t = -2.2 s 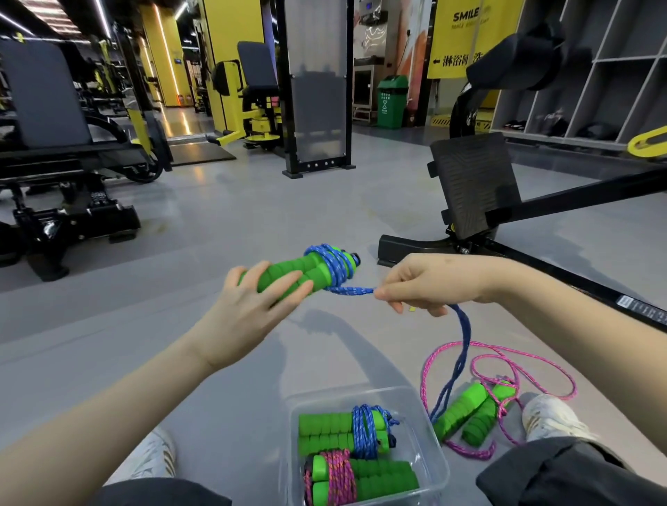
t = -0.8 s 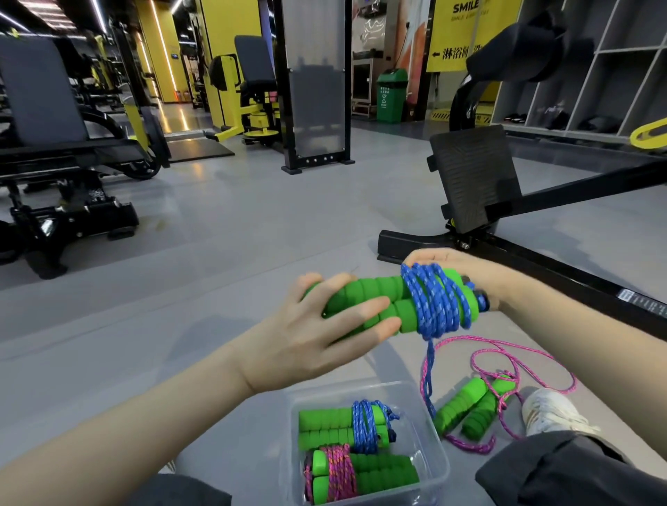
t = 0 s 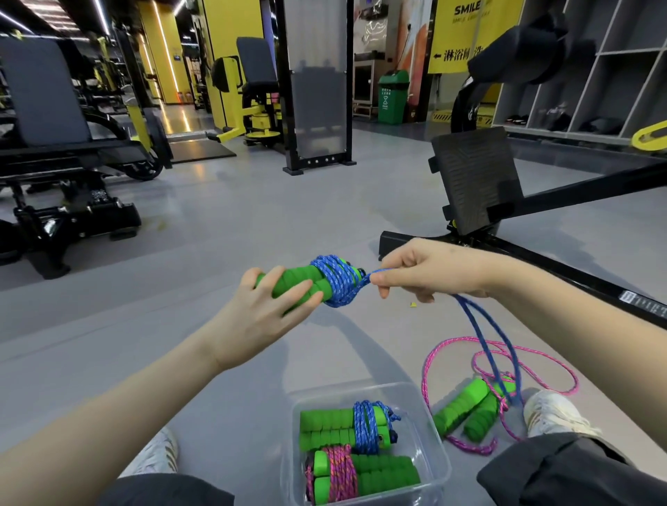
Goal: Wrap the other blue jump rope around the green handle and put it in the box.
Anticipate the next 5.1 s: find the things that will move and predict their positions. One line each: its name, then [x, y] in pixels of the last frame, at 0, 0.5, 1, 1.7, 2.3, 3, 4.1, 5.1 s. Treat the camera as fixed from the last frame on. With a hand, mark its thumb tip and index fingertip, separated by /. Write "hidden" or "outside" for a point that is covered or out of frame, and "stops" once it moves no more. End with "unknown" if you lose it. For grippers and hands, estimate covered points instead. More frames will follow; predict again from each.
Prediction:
blue jump rope with green handles: [315, 283] [398, 344] [386, 308] [314, 280] [307, 275] [401, 305] [346, 260] [359, 255]
left hand: [284, 296]/[312, 284] [361, 355]/[386, 347] [348, 320]/[373, 310] [278, 300]/[312, 280] [265, 297]/[308, 278] [364, 319]/[395, 308] [333, 252]/[339, 247] [350, 255]/[354, 239]
right hand: [365, 278]/[381, 296] [384, 287]/[391, 292] [406, 284]/[396, 303] [367, 300]/[384, 310] [388, 268]/[398, 280] [408, 273]/[407, 278] [364, 266]/[362, 253] [364, 240]/[376, 194]

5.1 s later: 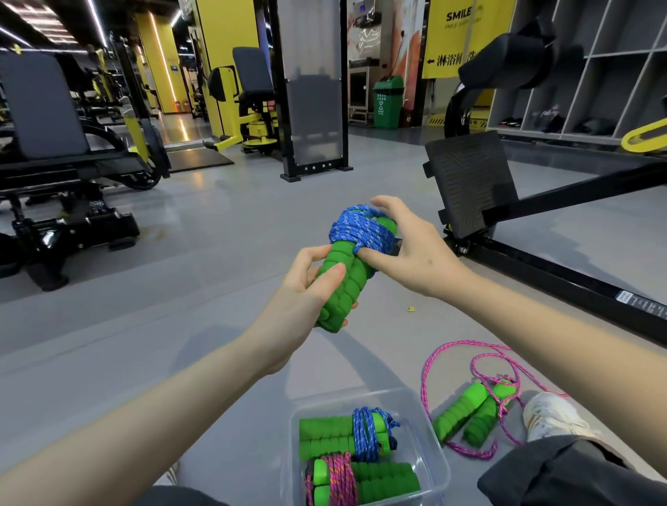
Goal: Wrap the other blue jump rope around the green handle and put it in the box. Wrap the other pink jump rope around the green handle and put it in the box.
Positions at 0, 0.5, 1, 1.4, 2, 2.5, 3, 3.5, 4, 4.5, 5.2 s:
blue jump rope with green handles: [352, 263] [357, 269] [339, 271] [378, 391] [363, 421] [366, 393] [368, 426] [366, 468] [369, 472] [370, 484] [379, 475]
left hand: [343, 264]/[346, 248] [349, 266]/[353, 250] [353, 284]/[337, 260] [344, 364]/[326, 328] [350, 379]/[341, 397] [350, 372]/[338, 363] [358, 433]/[360, 429] [337, 492]/[341, 477] outside/[341, 480] [323, 492]/[365, 461] [359, 484]/[355, 468]
right hand: [357, 248]/[368, 203] [368, 244]/[372, 218] [340, 259]/[327, 281] [368, 375]/[367, 400] [357, 426]/[337, 376] [349, 371]/[352, 358] [405, 448]/[371, 359] [385, 494]/[366, 425] [394, 483]/[375, 431] [397, 486]/[376, 438] [396, 468]/[380, 433]

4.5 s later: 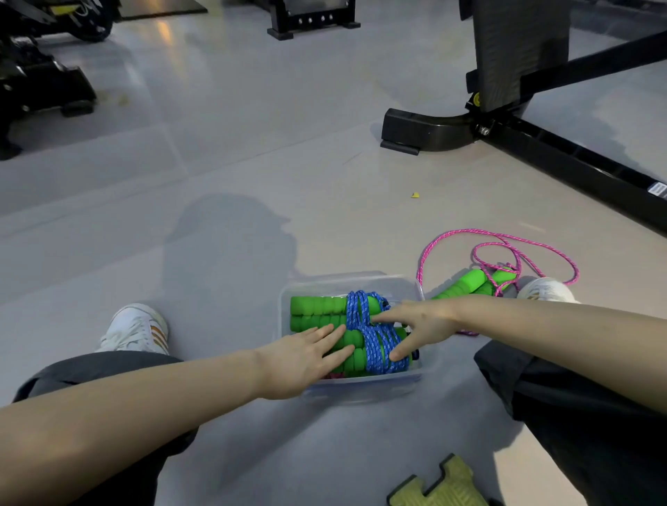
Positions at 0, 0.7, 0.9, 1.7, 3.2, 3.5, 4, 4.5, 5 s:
pink jump rope with green handles: [477, 285] [477, 285] [477, 285] [531, 257] [301, 99] [304, 83] [312, 82] [315, 90] [317, 87]
left hand: [312, 358]/[356, 334] [349, 353]/[345, 339] [399, 306]/[401, 290] [488, 298]/[460, 277] [345, 192]/[325, 184] [298, 153]/[323, 125] [315, 145]/[336, 127] [327, 173]/[370, 127] [296, 173]/[368, 144]
right hand: [386, 355]/[368, 315] [387, 341]/[373, 310] [438, 288]/[420, 280] [515, 273]/[494, 254] [380, 173]/[371, 148] [365, 202]/[354, 144] [367, 196]/[369, 178] [362, 196]/[360, 160] [369, 206]/[355, 152]

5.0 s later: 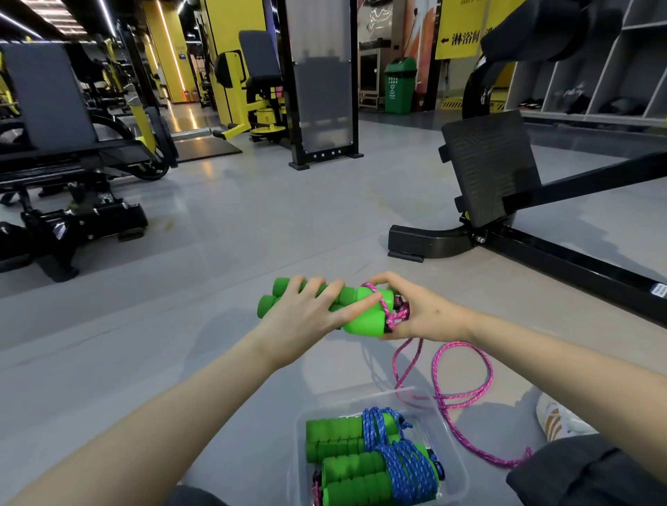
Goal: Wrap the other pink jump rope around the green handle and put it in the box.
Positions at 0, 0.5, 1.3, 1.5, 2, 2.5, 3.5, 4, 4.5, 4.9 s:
pink jump rope with green handles: [333, 307] [312, 304] [290, 312] [315, 315] [265, 276] [304, 279] [304, 285] [321, 293] [340, 296] [341, 298]
left hand: [315, 309]/[374, 287] [320, 296]/[344, 289] [293, 310]/[316, 305] [324, 307]/[340, 308] [266, 276]/[283, 260] [309, 272]/[325, 262] [315, 286]/[332, 272] [306, 296]/[343, 278] [329, 319]/[357, 302] [311, 315]/[354, 304]
right hand: [380, 334]/[364, 287] [383, 324]/[374, 325] [433, 301]/[446, 319] [388, 334]/[347, 300] [425, 368]/[433, 361] [348, 337]/[338, 322] [323, 337]/[327, 268] [362, 316]/[342, 281] [383, 308]/[355, 280] [379, 307]/[355, 276]

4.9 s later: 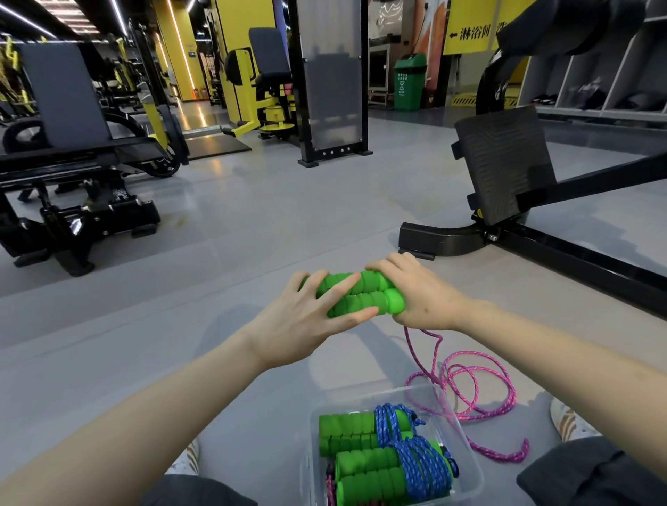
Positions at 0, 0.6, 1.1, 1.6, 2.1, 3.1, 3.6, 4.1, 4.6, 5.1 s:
pink jump rope with green handles: [356, 294] [363, 296] [367, 299] [370, 267] [334, 271] [370, 264] [336, 293] [406, 316] [333, 279] [396, 331]
left hand: [327, 311]/[370, 300] [335, 320]/[374, 306] [332, 309]/[371, 305] [318, 283]/[361, 274] [298, 295]/[337, 281] [333, 284]/[368, 273] [304, 302]/[338, 297] [364, 324]/[399, 323] [303, 292]/[337, 284] [355, 337]/[391, 338]
right hand: [394, 303]/[370, 272] [395, 306]/[376, 278] [396, 323]/[370, 274] [422, 231]/[401, 275] [363, 294]/[380, 311] [385, 278]/[383, 294] [369, 282]/[401, 296] [389, 262]/[411, 288] [372, 298]/[378, 321] [378, 276]/[426, 283]

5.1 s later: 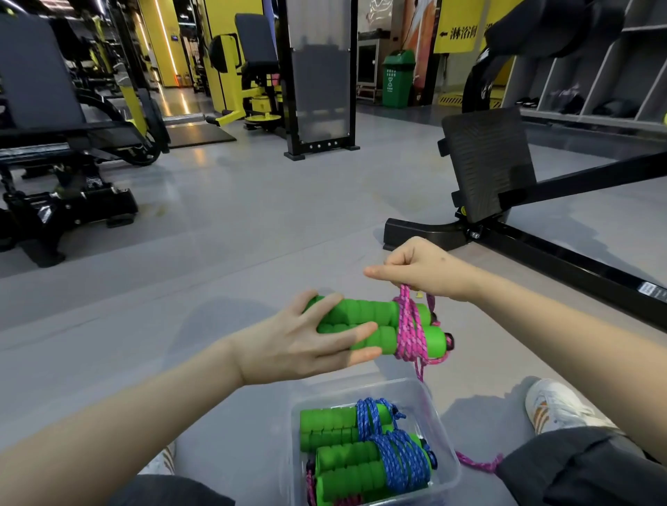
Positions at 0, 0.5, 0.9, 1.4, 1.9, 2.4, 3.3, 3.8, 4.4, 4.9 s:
pink jump rope with green handles: [379, 326] [385, 298] [348, 264] [322, 295] [413, 318] [339, 260] [408, 327] [350, 267] [395, 312] [354, 261]
left hand: [338, 331]/[374, 333] [345, 308]/[379, 305] [304, 281]/[342, 269] [282, 305]/[326, 297] [368, 324]/[407, 324] [302, 274]/[337, 263] [364, 333]/[400, 331] [311, 284]/[350, 273] [347, 311]/[390, 312] [311, 274]/[354, 262]
right hand: [362, 270]/[410, 278] [387, 269]/[374, 278] [372, 281]/[377, 305] [360, 282]/[399, 288] [385, 261]/[415, 286] [378, 279]/[377, 300] [393, 281]/[411, 290] [376, 291]/[373, 299] [431, 270]/[419, 273] [393, 316]/[394, 328]

